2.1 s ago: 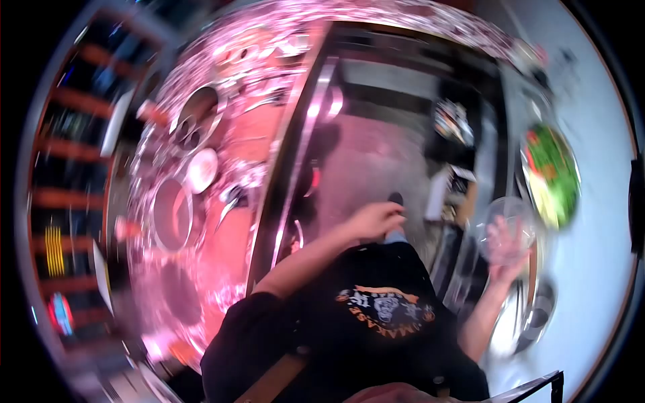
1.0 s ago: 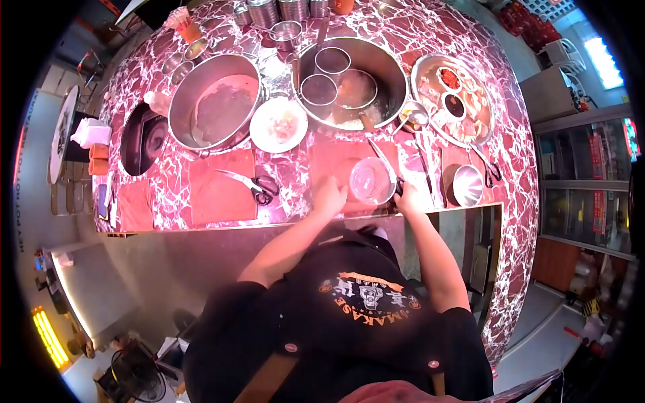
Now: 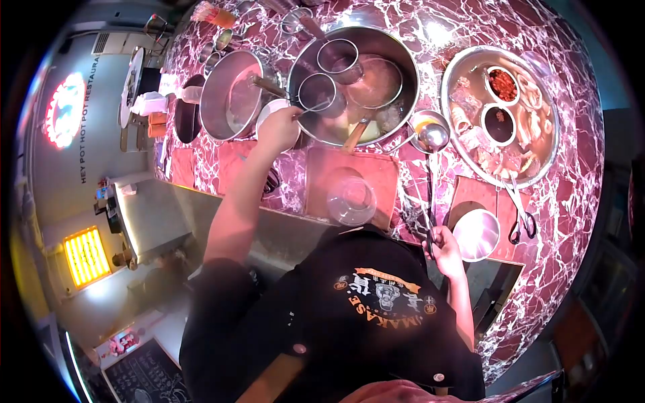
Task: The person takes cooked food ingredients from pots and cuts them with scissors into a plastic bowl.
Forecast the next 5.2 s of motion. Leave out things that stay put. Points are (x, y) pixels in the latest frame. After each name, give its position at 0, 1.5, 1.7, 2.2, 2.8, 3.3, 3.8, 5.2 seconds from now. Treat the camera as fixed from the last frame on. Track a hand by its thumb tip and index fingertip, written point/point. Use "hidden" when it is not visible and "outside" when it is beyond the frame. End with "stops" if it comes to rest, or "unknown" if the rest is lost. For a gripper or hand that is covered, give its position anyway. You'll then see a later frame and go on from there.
black-handled scissors: (425, 226) (391, 193) stops
black-handled scissors: (520, 212) (524, 211) (535, 223) (529, 214) (373, 109) (365, 101) (369, 230) (367, 229)
thin two-pronged metal fork: (313, 108) (303, 97) hidden hidden hidden (315, 118) (311, 199) (319, 216)
white radish chunk: hidden hidden hidden hidden hidden (334, 102) (348, 176) (363, 200)
left hand: (294, 117)/(298, 112) (291, 106)/(288, 105) (309, 117)/(308, 116) (336, 123)/(327, 117) (329, 119)/(329, 117) (304, 128)/(307, 126) (303, 206)/(307, 202) (319, 216)/(321, 215)
right hand: (423, 244)/(430, 236) (524, 225)/(529, 228) (535, 239)/(535, 237) (521, 224)/(527, 214) (378, 106)/(381, 100) (386, 111)/(379, 99) (378, 268)/(382, 237) (361, 262)/(377, 239)

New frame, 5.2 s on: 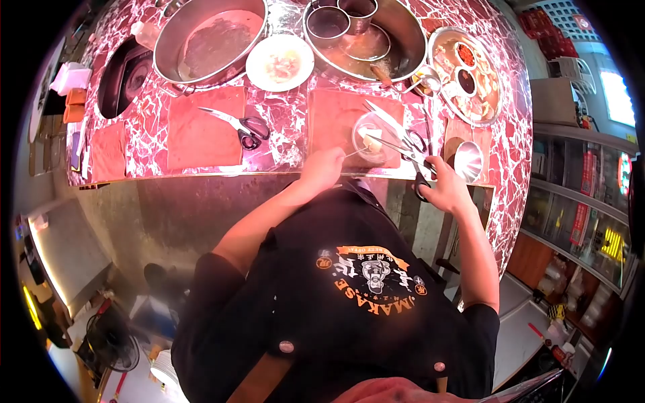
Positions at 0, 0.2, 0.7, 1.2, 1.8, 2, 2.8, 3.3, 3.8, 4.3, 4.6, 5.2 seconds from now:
black-handled scissors: (413, 155) (407, 160) (413, 157) (423, 65) (350, 62) (348, 57) (372, 49) (389, 59) (402, 59) (347, 59) (357, 52) (436, 145)
thin two-pronged metal fork: (356, 152) (356, 150) (356, 145) (324, 91) hidden hidden (309, 62) (328, 70) (307, 113) (295, 148) (295, 135) (330, 113)
white radish chunk: hidden hidden hidden hidden hidden hidden hidden hidden hidden hidden (316, 55) (393, 126)
left hand: (342, 159)/(340, 158) (339, 156)/(338, 157) (337, 155)/(339, 152) (303, 118)/(302, 115) (289, 112)/(287, 109) (284, 94)/(283, 91) (296, 71)/(296, 67) (319, 87)/(320, 82) (294, 129)/(295, 123) (279, 165)/(278, 160) (284, 156)/(282, 151) (318, 139)/(319, 133)
right hand: (421, 186)/(427, 161) (423, 182)/(422, 162) (427, 174)/(425, 162) (443, 87)/(436, 70) (358, 66)/(354, 62) (367, 64)/(353, 54) (398, 66)/(383, 43) (416, 74)/(400, 55) (420, 75)/(412, 57) (355, 65)/(351, 56) (376, 63)/(364, 48) (455, 167)/(448, 144)

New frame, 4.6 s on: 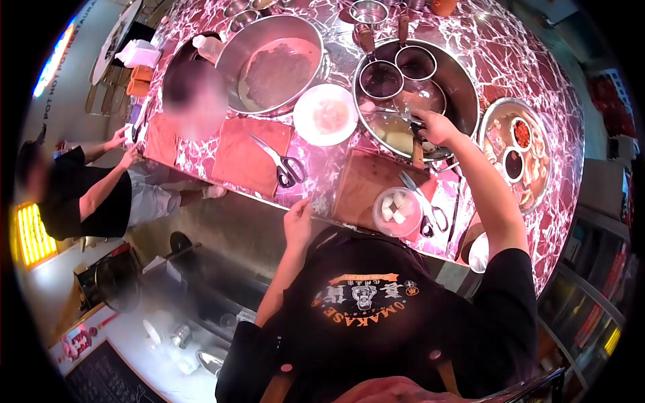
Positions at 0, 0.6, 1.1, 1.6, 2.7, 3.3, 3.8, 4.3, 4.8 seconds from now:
black-handled scissors: (405, 117) (445, 240) (421, 245) (479, 211) (412, 108) (401, 108) (406, 112) (402, 110) (430, 137)
thin two-pronged metal fork: (326, 187) (359, 179) (375, 194) (375, 121) hidden hidden (343, 131) (339, 135) (350, 133)
white radish chunk: (368, 107) (412, 208) (399, 207) hidden hidden hidden hidden hidden hidden
left hand: (310, 205)/(310, 198) (342, 200)/(345, 194) (364, 202)/(366, 194) (355, 130)/(358, 125) (376, 108)/(373, 108) (362, 105)/(360, 106) (328, 145)/(330, 140) (319, 165)/(319, 156) (331, 153)/(335, 146)
right hand: (421, 133)/(413, 113) (455, 267)/(457, 242) (428, 268)/(431, 251) (483, 242)/(489, 218) (418, 119)/(418, 115) (419, 120)/(416, 116) (414, 126)/(415, 107) (424, 127)/(413, 107) (452, 166)/(443, 137)

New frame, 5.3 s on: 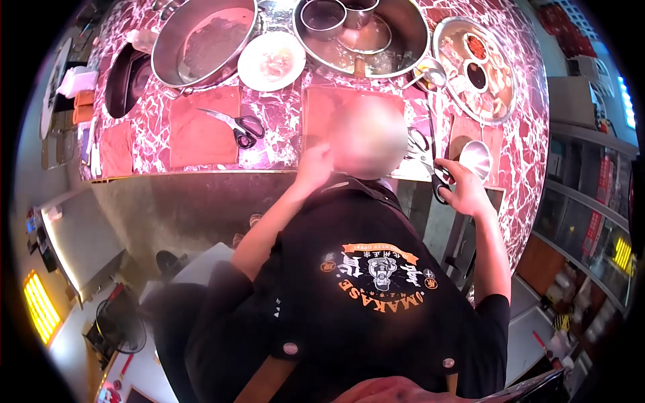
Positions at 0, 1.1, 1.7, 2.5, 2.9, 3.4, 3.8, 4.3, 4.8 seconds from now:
black-handled scissors: (428, 166) (400, 168) (414, 172) hidden hidden hidden (456, 159) (406, 161) (468, 185)
thin two-pronged metal fork: hidden hidden (340, 156) (274, 213) (317, 252) (327, 260) (403, 205) (374, 190) (350, 178)
small steel bowl: (475, 161) (475, 161) (475, 161) (475, 161) (475, 161) (468, 153) (428, 148) (338, 175) (305, 119)
left hand: (335, 151)/(338, 148) (332, 156)/(338, 150) (322, 178)/(322, 170) (265, 227)/(264, 221) (325, 269)/(326, 269) (334, 274)/(335, 272) (383, 214)/(382, 210) (328, 196)/(330, 200) (313, 147)/(316, 148)
right hand: (443, 189)/(439, 161) (410, 195)/(411, 172) (413, 195)/(418, 172) (477, 169)/(480, 154) (486, 188)/(489, 177) (471, 171)/(472, 162) (454, 158)/(457, 144) (395, 162)/(401, 141) (457, 187)/(467, 179)

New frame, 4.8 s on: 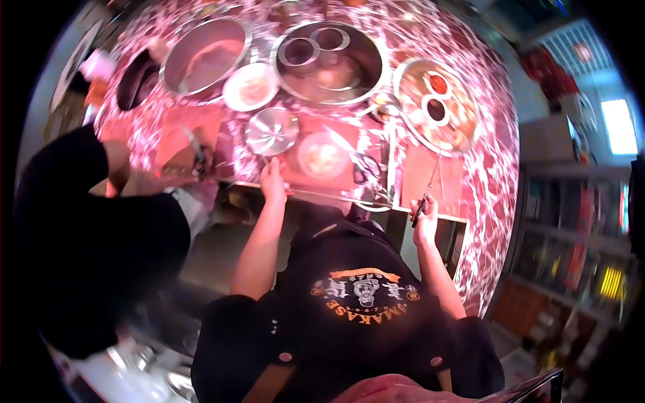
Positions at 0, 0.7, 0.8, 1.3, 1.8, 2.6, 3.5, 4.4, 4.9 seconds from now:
clear plastic bowl: (322, 156) (338, 157) (366, 159) (427, 168) stops
black-handled scissors: (423, 200) (454, 177) (458, 170) (446, 136) (447, 135) (449, 137) (454, 185) stops
thin two-pronged metal fork: (307, 192) hidden hidden hidden hidden hidden (423, 189) (423, 188) (430, 187)
piece of cooked offal: hidden (476, 129) (476, 129) (476, 129) (476, 129) (482, 121) (477, 173) (480, 181) (490, 183)
left hand: (276, 159)/(280, 162) (325, 174)/(327, 176) (353, 175)/(353, 175) (406, 174)/(404, 178) (398, 130)/(396, 130) (413, 144)/(412, 139) (413, 195)/(414, 190) (412, 197)/(414, 192) (417, 197)/(424, 188)
right hand: (411, 201)/(423, 195) (455, 198)/(462, 183) (461, 189)/(466, 173) (455, 147)/(449, 138) (457, 151)/(452, 133) (456, 152)/(454, 141) (468, 206)/(463, 189) (463, 210)/(458, 195) (460, 205)/(457, 186)

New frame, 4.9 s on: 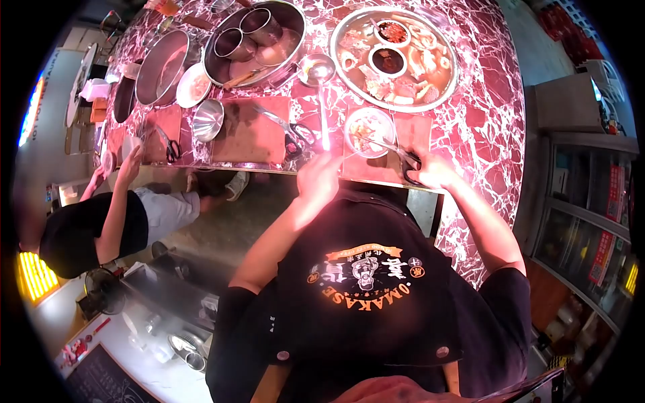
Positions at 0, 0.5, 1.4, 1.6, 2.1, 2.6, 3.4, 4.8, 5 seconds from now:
black-handled scissors: (397, 150) (399, 151) (398, 151) (409, 155) (401, 155) (399, 150) (395, 146) (409, 156) (398, 148)
left hand: (334, 168)/(343, 157) (332, 163)/(341, 155) (331, 162)/(337, 155) (330, 160)/(336, 155) (337, 163)/(344, 156) (334, 162)/(340, 155) (335, 161)/(342, 151) (333, 153)/(338, 147) (337, 155)/(343, 150)
right hand: (408, 175)/(410, 151) (415, 174)/(409, 152) (415, 177)/(408, 149) (424, 181)/(419, 155) (412, 180)/(409, 157) (410, 177)/(414, 152) (408, 172)/(412, 146) (426, 180)/(422, 159) (407, 175)/(413, 151)

